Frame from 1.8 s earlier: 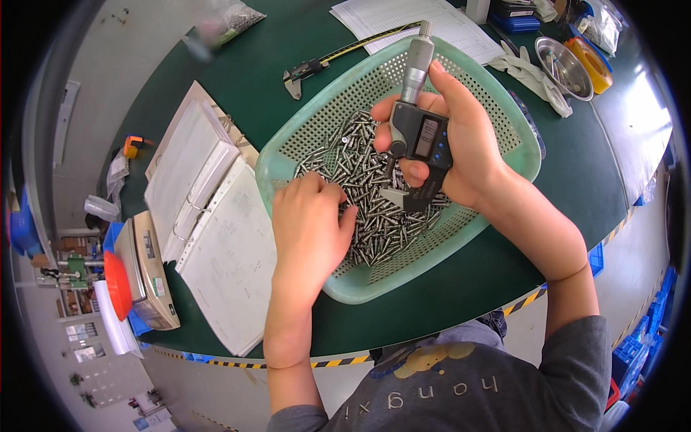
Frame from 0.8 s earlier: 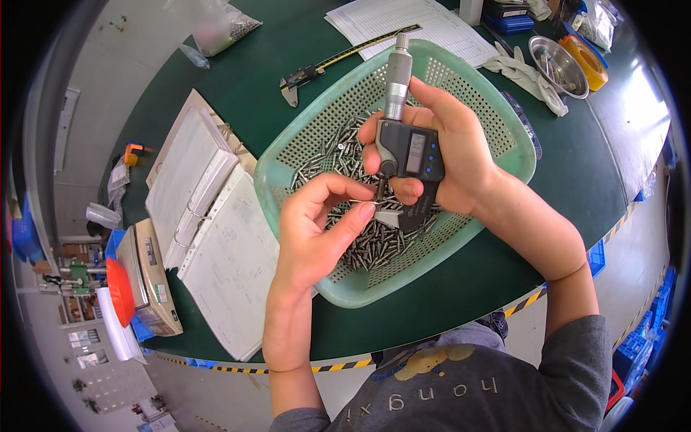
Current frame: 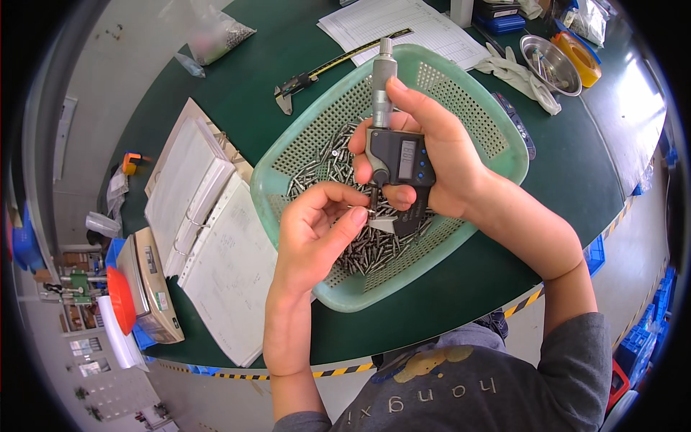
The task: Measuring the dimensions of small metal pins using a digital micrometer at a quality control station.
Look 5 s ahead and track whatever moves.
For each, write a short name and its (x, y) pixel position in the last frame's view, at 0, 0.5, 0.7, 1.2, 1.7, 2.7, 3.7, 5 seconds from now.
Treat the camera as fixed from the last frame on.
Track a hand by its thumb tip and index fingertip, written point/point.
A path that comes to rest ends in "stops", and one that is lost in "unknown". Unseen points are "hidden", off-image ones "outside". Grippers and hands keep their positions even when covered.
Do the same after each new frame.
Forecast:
digital micrometer: (393, 149) (391, 149) (391, 149) (394, 148) (400, 135) (398, 142) (392, 149) (392, 150)
small steel pin: (362, 210) (362, 209) (362, 211) (362, 209) (306, 199) hidden hidden hidden
left hand: (362, 214)/(361, 199) (359, 204)/(360, 208) (359, 207)/(360, 208) (360, 211)/(362, 203) (323, 194)/(320, 191) (358, 207)/(358, 195) (361, 207)/(359, 198) (357, 217)/(355, 203)
right hand: (397, 79)/(357, 147) (396, 79)/(356, 147) (398, 82)/(356, 144) (395, 77)/(361, 146) (411, 73)/(367, 126) (412, 81)/(365, 132) (397, 79)/(363, 143) (391, 79)/(363, 153)

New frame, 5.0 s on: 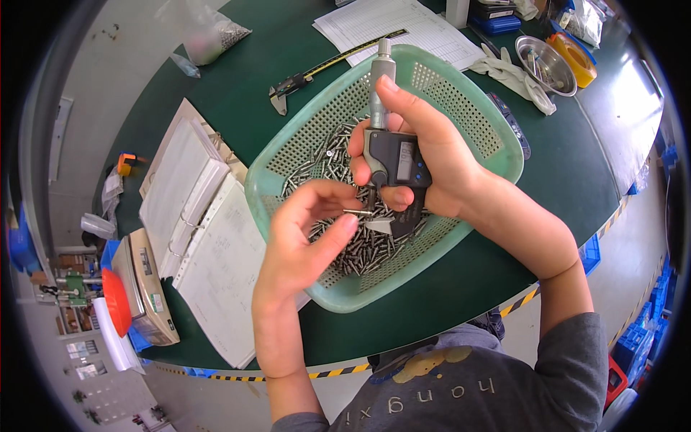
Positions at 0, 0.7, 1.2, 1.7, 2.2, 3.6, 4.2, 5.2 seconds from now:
digital micrometer: (389, 149) (397, 134) (390, 146) stops
small steel pin: hidden hidden (350, 201) (356, 208) stops
left hand: (353, 216)/(351, 202) (345, 224)/(339, 222) (347, 202)/(348, 193) (361, 213)/(356, 200) (364, 215)/(358, 203) (354, 206)/(357, 212) (357, 213)/(358, 205) (358, 209)/(359, 201)
right hand: (388, 78)/(359, 152) (411, 82)/(363, 125) (397, 90)/(354, 144) (396, 88)/(350, 147) (384, 79)/(359, 153) (388, 78)/(351, 152) (389, 79)/(352, 148) (393, 80)/(352, 140)

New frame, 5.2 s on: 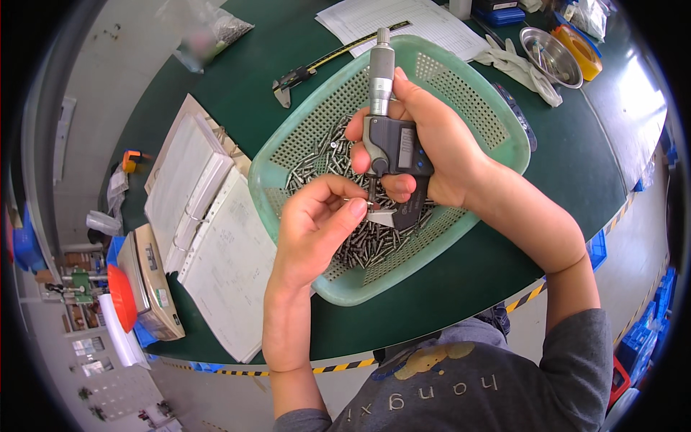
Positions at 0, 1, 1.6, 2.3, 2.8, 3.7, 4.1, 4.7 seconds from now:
digital micrometer: (390, 139) (416, 134) (394, 140) (386, 141) (387, 145) (383, 147) (386, 143) (396, 130)
small steel pin: (360, 201) (383, 192) (360, 204) (359, 205) (359, 209) (357, 208) (357, 208) hidden
left hand: (360, 203)/(361, 195) (390, 202)/(388, 193) (366, 206)/(369, 201) (362, 206)/(362, 202) (361, 210)/(362, 205) (360, 209)/(360, 207) (363, 212)/(363, 201) (335, 193)/(324, 176)
right hand: (394, 71)/(353, 132) (417, 63)/(374, 123) (401, 72)/(358, 135) (391, 71)/(352, 140) (392, 69)/(354, 145) (389, 73)/(346, 144) (391, 75)/(350, 143) (410, 69)/(360, 118)

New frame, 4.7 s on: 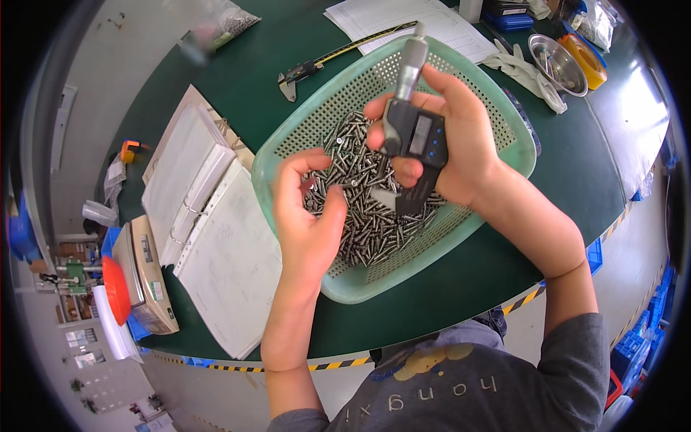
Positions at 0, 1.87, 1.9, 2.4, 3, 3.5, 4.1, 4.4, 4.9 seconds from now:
digital micrometer: (408, 126) (411, 131) (410, 130) (441, 117) (446, 116) (445, 119) (421, 134) (415, 136) (408, 134)
small steel pin: hidden (365, 190) (365, 190) (402, 169) (410, 160) (413, 158) (389, 181) (377, 193) (372, 193)
right hand: (424, 68)/(373, 113) (423, 59)/(377, 124) (424, 60)/(377, 122) (452, 52)/(409, 94) (454, 49)/(414, 90) (456, 47)/(416, 91) (437, 49)/(389, 116) (430, 58)/(382, 125) (420, 60)/(376, 128)

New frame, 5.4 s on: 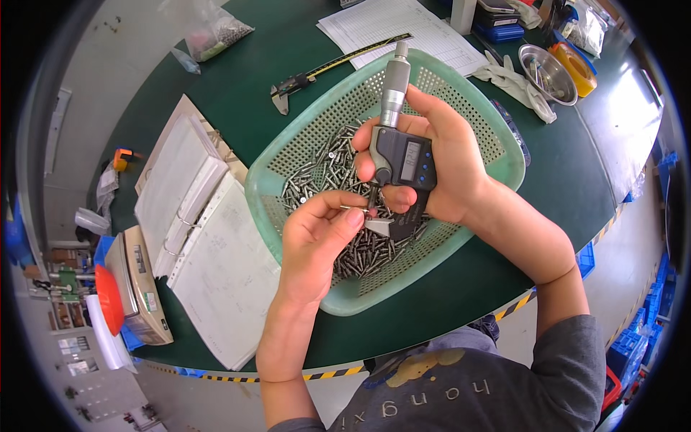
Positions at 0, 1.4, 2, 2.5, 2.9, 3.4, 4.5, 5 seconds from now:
digital micrometer: (397, 151) (405, 137) (402, 145) (399, 145) (397, 147) hidden (397, 149) (406, 149)
left hand: (356, 214)/(361, 202) (350, 242)/(347, 236) (348, 205)/(346, 200) (352, 205)/(350, 201) (343, 205)/(348, 197) (338, 197)/(353, 200) (357, 215)/(359, 199) (367, 201)/(367, 190)
right hand: (411, 84)/(364, 142) (425, 81)/(372, 124) (416, 83)/(368, 132) (413, 75)/(365, 138) (410, 75)/(364, 140) unknown

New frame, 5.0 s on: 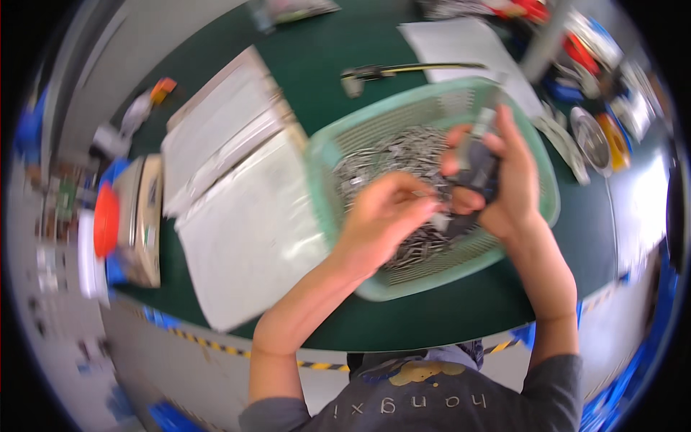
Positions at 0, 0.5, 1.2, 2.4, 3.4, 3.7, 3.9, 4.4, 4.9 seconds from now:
digital micrometer: (477, 166) (532, 320) outside (486, 164) (482, 168) (483, 166) (481, 167) (476, 168) (476, 171)
small steel pin: hidden hidden (434, 177) (414, 175) (416, 203) (424, 206) (421, 208) stops
left hand: (429, 201)/(429, 191) (447, 179)/(443, 175) (442, 186)/(439, 183) (409, 179)/(418, 174) (414, 208)/(417, 197) (417, 206)/(419, 198) (419, 209)/(420, 200) (414, 211)/(415, 202) (421, 210)/(421, 201)
right hand: (506, 108)/(457, 138) (621, 215)/(568, 362) (623, 367)/(597, 405) (519, 112)/(466, 140) (516, 112)/(457, 148) (515, 111)/(459, 146) (510, 113)/(456, 149) (504, 114)/(450, 151) (508, 115)/(450, 153)

